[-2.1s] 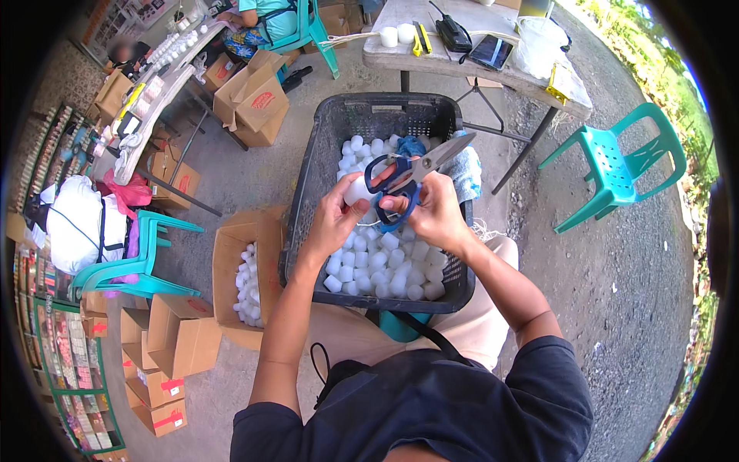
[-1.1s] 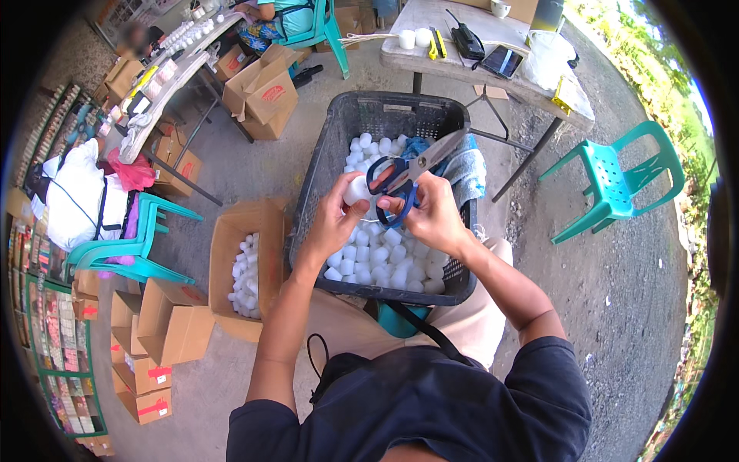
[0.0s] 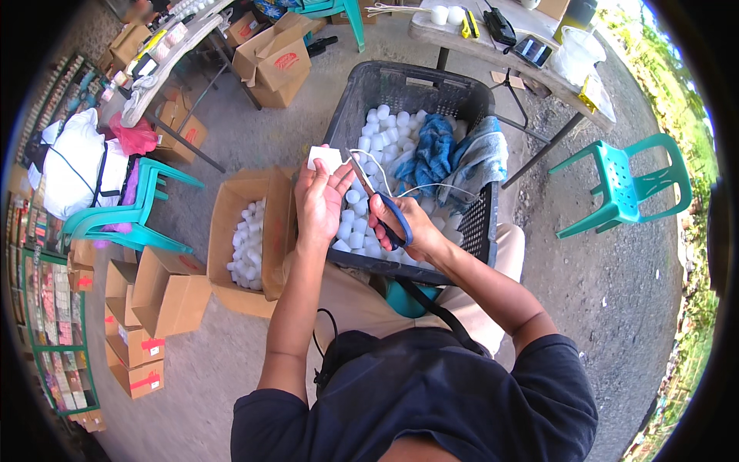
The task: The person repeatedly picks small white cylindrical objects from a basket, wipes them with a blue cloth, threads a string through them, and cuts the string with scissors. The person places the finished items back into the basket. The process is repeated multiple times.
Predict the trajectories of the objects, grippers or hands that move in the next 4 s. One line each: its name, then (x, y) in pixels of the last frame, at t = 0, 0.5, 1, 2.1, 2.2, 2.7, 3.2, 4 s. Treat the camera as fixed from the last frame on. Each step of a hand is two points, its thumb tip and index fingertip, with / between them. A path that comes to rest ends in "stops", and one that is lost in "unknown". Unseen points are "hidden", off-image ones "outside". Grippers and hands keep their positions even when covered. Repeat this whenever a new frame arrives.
blue-handled scissors: (376, 201) (399, 232) (393, 219) stops
blue and white cloth: (453, 157) (453, 157) (444, 156) (447, 127) (453, 121) (435, 146) (445, 142) (449, 143)
small white cylinder: (324, 159) (246, 242) hidden hidden hidden hidden hidden hidden
small white cylinder: hidden hidden hidden hidden (373, 151) (389, 122) (411, 119) (410, 119)
left hand: (315, 161)/(326, 147) (242, 232)/(236, 232) (358, 151)/(358, 142) (365, 187)/(365, 170) (373, 161)/(367, 142) (405, 133)/(394, 110) (414, 124)/(402, 112) (421, 133)/(407, 110)
right hand: (373, 198)/(375, 226) (395, 242)/(392, 219) (431, 133)/(436, 136) (458, 106)/(431, 102) (445, 106)/(416, 111) (412, 113)/(403, 124) (420, 116)/(410, 120) (418, 111)/(409, 119)

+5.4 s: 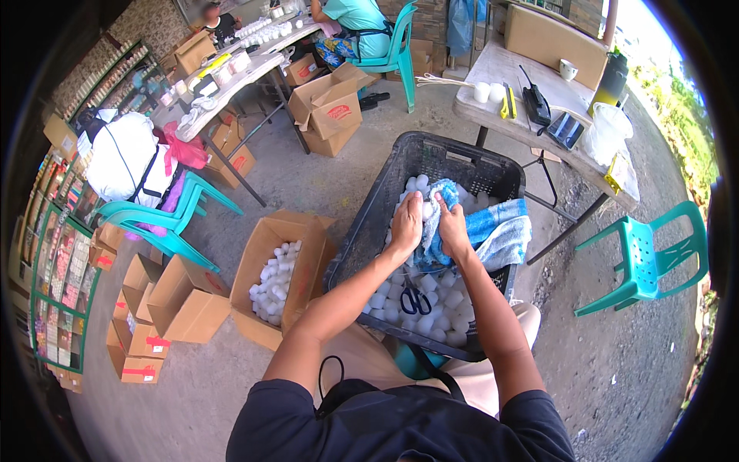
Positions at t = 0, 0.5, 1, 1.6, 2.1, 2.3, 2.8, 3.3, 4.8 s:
blue and white cloth: (464, 229) (467, 228) (495, 230) stops
long white string: hidden hidden hidden (440, 204) (443, 201) (437, 202) (432, 216) (425, 217) (436, 195)
small white cylinder: (425, 210) (425, 208) (402, 183) (391, 204) (405, 211) (407, 211) (395, 204) (394, 202) (419, 186)
left hand: (419, 192)/(425, 199) (417, 190)/(425, 200) (388, 168)/(404, 180) (391, 173)/(400, 179) (415, 184)/(415, 190) (410, 181)/(411, 187) (388, 173)/(398, 180) (378, 172)/(390, 177) (420, 185)/(412, 178)
right hand: (437, 195)/(433, 201) (432, 196)/(429, 199) (418, 248)/(419, 240) (444, 201)/(436, 188) (432, 201)/(432, 197) (429, 201)/(430, 200) (426, 202)/(422, 210) (422, 210)/(418, 216) (437, 196)/(440, 199)

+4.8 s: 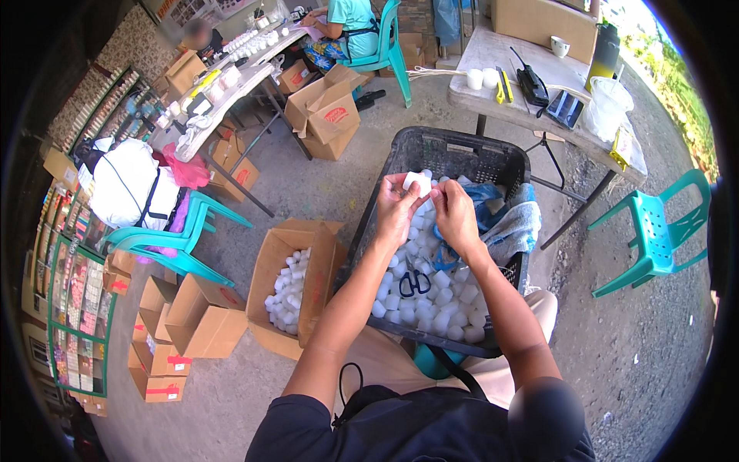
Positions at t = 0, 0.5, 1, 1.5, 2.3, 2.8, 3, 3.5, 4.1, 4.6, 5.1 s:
long white string: (434, 192) (433, 192) (440, 192) (435, 256) (439, 250) (440, 257) (439, 254) (440, 253) (440, 248) (442, 250) (433, 239)
small white cylinder: (417, 184) (416, 182) (422, 182) (421, 213) (413, 213) (420, 217) (416, 218) (417, 216) (416, 216) (409, 210) (402, 204)
left hand: (418, 183)/(409, 176) (420, 186)/(404, 169) (422, 187)/(415, 167) (423, 189)/(431, 191) (424, 189)/(428, 193) (428, 191)/(428, 191) (427, 191)/(428, 192) (425, 189)/(424, 187) (427, 190)/(425, 187) (426, 189)/(425, 188) (394, 174)/(405, 176)

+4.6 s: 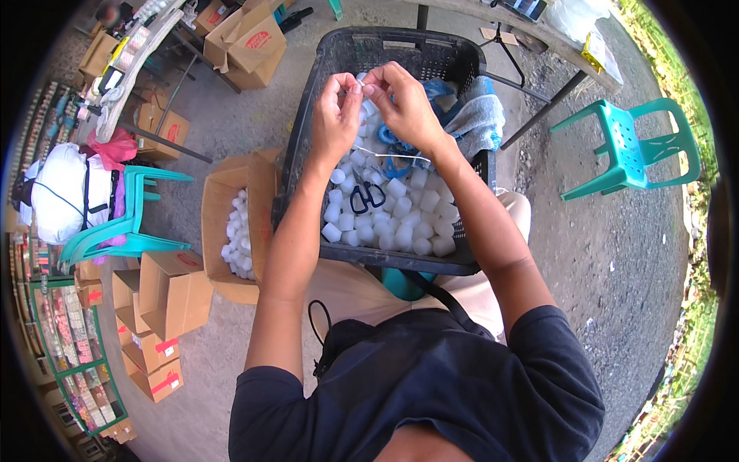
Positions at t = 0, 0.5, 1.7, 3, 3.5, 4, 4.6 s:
blue-handled scissors: (365, 192) (365, 192) (347, 142) (455, 173) (436, 159) (351, 215) (285, 189)
long white string: (390, 155) (376, 143) (382, 208) (371, 212) (364, 196) (391, 161) (408, 169)
small white cylinder: (343, 114) (334, 109) (318, 183) (355, 193) (320, 176) (278, 155) (238, 146)
left hand: (360, 87)/(360, 86) (319, 76)/(333, 77) (325, 190)/(321, 171) (368, 198)/(348, 166) (318, 181)/(327, 150) (267, 165)/(276, 144) (208, 158)/(251, 140)
right hand: (369, 89)/(372, 85) (367, 97)/(370, 96) (354, 159)/(343, 135) (404, 192)/(417, 133) (395, 178)/(396, 132) (335, 208)/(331, 214) (275, 170)/(285, 184)

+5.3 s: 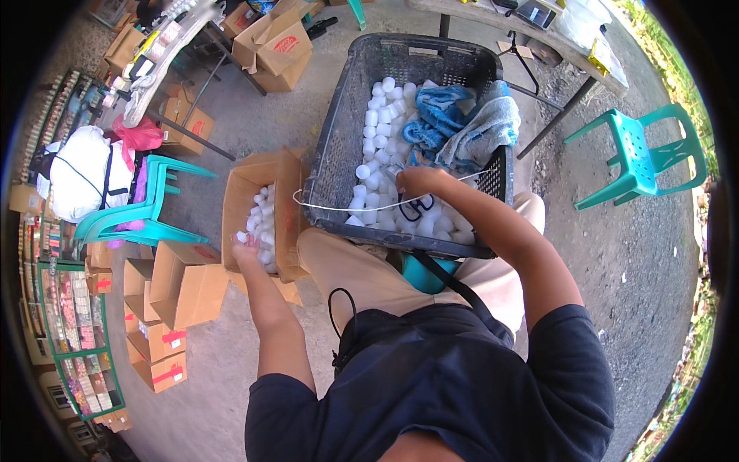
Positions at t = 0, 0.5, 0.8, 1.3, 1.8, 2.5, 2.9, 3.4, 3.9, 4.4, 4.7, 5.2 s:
small white cylinder: hidden hidden (362, 154) (381, 138) (399, 130) (389, 126) (411, 128) (392, 124) (398, 121) (410, 114) (410, 129) (395, 117)
left hand: (227, 236)/(241, 235) (297, 140)/(299, 132) (365, 149)/(355, 131) (392, 136)/(383, 129) (388, 116)/(398, 121) (395, 123)/(388, 123) (417, 137)/(405, 123) (392, 119)/(389, 122) (377, 112)/(396, 114) (412, 133)/(398, 112) (414, 129)/(410, 111) (404, 121)/(396, 97)
right hand: (408, 192)/(403, 191) (360, 185)/(364, 169) (362, 146)/(371, 145) (432, 106)/(439, 98) (398, 121)/(397, 119) (404, 115)/(399, 112) (418, 113)/(410, 115) (408, 116)/(403, 107) (428, 104)/(423, 98) (411, 117)/(408, 107) (419, 111)/(415, 109) (411, 96)/(416, 95)

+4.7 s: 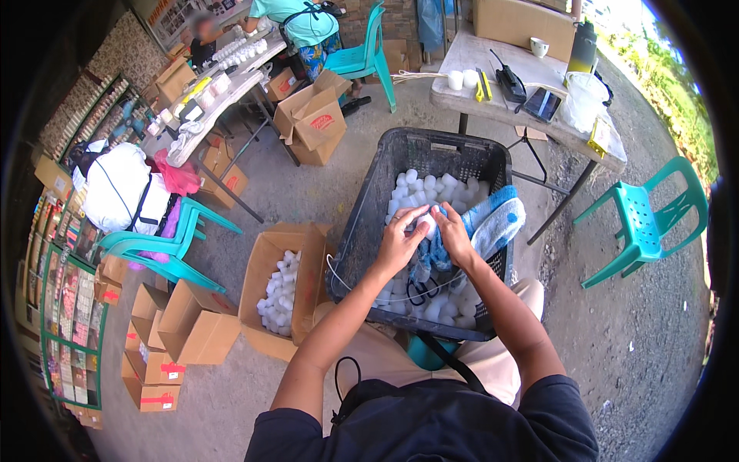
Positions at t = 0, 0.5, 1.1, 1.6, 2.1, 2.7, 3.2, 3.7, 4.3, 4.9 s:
blue and white cloth: (471, 229) (462, 233) (455, 207) stops
long white string: (402, 299) (402, 299) (371, 287) (451, 204) (476, 218) (482, 218) (478, 220) (485, 238) stops
small white cylinder: (425, 224) (413, 213) (377, 223) (390, 222) (403, 222) (397, 236) (407, 219) (408, 222) (406, 218) (399, 212)
left hand: (429, 225)/(427, 208) (421, 217)/(415, 196) (379, 201)/(385, 205) (409, 226)/(410, 238) (415, 225)/(410, 226) (396, 208)/(401, 222) (419, 232)/(407, 208) (420, 237)/(412, 211) (417, 234)/(410, 204) (409, 224)/(390, 198)
right hand: (435, 207)/(431, 204) (429, 193)/(433, 191) (364, 279)/(366, 285) (490, 166)/(490, 170) (416, 219)/(412, 215) (419, 220)/(421, 218) (429, 218)/(431, 211) (428, 221)/(430, 216) (432, 225)/(424, 216) (425, 223)/(427, 218)

